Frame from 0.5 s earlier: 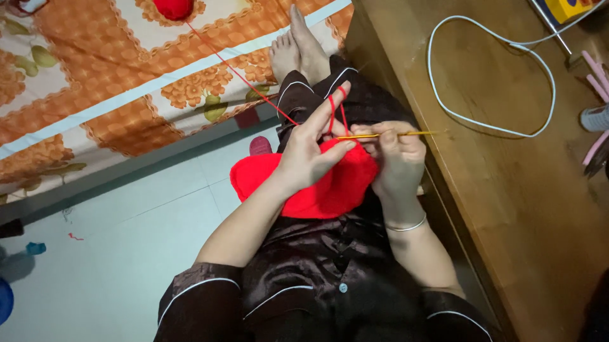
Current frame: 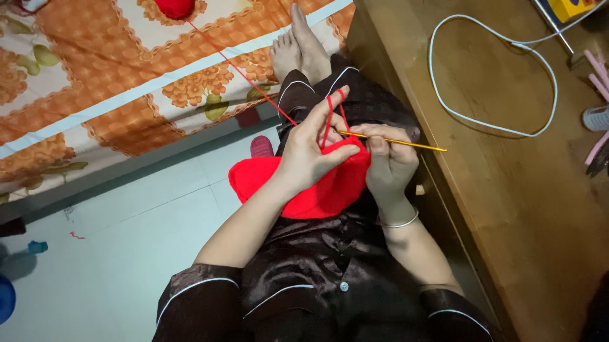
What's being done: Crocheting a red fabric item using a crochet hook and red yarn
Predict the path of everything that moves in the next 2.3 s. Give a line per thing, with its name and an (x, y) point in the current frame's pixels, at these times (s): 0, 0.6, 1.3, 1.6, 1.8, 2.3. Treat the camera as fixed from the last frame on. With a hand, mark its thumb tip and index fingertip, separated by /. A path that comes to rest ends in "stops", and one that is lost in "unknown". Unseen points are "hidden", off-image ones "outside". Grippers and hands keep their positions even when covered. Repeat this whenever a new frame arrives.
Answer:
gold crochet hook: (392, 141) (401, 131) (412, 142) (402, 152) (395, 153) (406, 134)
left hand: (358, 150)/(343, 92) (343, 150)/(343, 92) (339, 149)/(339, 96) stops
right hand: (373, 132)/(368, 134) (400, 128)/(387, 133) (395, 138)/(383, 140) (377, 144)/(370, 145) (368, 144)/(362, 145) (393, 133)/(382, 136)

